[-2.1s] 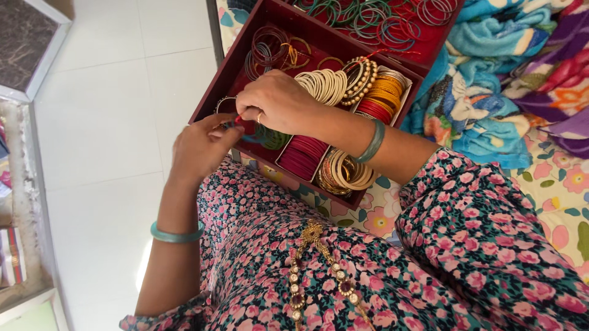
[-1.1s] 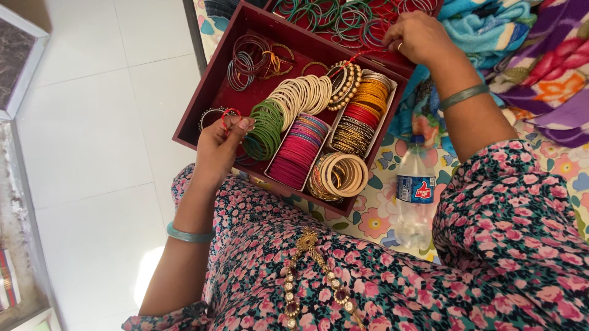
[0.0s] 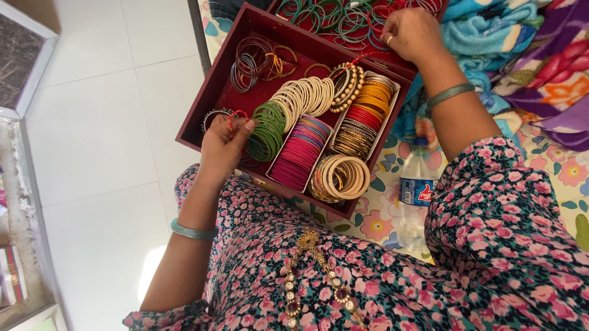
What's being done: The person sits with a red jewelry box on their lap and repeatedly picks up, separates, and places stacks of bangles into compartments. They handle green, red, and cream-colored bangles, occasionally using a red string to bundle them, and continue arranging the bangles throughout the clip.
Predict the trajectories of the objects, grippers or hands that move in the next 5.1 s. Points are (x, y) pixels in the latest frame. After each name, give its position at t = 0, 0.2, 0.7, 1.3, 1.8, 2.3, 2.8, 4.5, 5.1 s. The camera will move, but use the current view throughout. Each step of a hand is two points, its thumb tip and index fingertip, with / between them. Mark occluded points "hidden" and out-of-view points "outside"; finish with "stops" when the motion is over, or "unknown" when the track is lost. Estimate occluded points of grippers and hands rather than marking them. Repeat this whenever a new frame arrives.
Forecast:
red string: (236, 116) (238, 116) (241, 119) (238, 124) (235, 128) (238, 97) (231, 97) (236, 107) (243, 107)
bunch of blue bangles: (379, 33) (379, 34) (363, 38) (230, 140) (241, 160) (235, 150) (229, 142) (230, 164) (242, 162)
left hand: (252, 124)/(252, 123) (255, 124)/(252, 124) (258, 126)/(257, 119) (250, 134)/(251, 138) (244, 151)/(239, 138) (249, 121)/(252, 119) (241, 112)/(243, 117) (237, 116)/(241, 114) (249, 122)/(252, 117)
right hand: (383, 36)/(389, 33) (377, 46)/(386, 38) (370, 22)/(370, 21) (250, 131)/(242, 129) (244, 128)/(239, 119) (272, 17)/(270, 14) (299, 13)/(291, 8) outside/(314, 0) (288, 48)/(287, 51)

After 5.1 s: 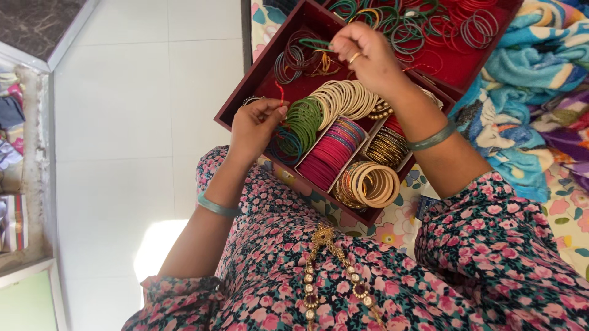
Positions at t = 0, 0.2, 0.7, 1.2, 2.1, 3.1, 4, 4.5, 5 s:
bunch of blue bangles: (286, 143) (288, 144) (305, 163) stops
dark green bangle: (316, 44) (340, 50) (406, 64) (294, 116) outside outside outside outside outside
left hand: (284, 109)/(287, 105) (283, 110)/(283, 108) (314, 94)/(296, 54) (280, 97)/(287, 106) outside outside outside outside outside
right hand: (336, 41)/(334, 45) (400, 11)/(394, 19) (407, 37)/(404, 21) (296, 87)/(289, 73) outside outside outside outside outside

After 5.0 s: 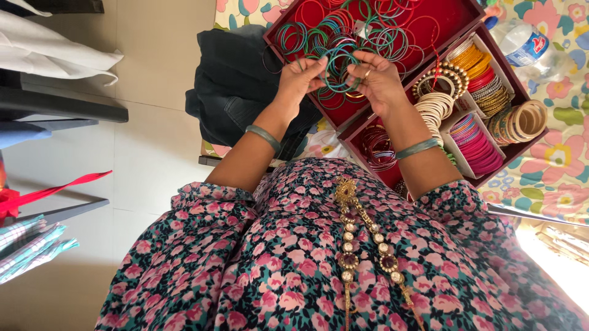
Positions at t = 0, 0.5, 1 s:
teal green bangles: (340, 71) (378, 80) (412, 65)
left hand: (322, 59)/(321, 70) (321, 67)/(317, 54) (365, 62)/(356, 35)
right hand: (352, 67)/(355, 55) (433, 55)/(390, 45) (501, 64)/(445, 21)

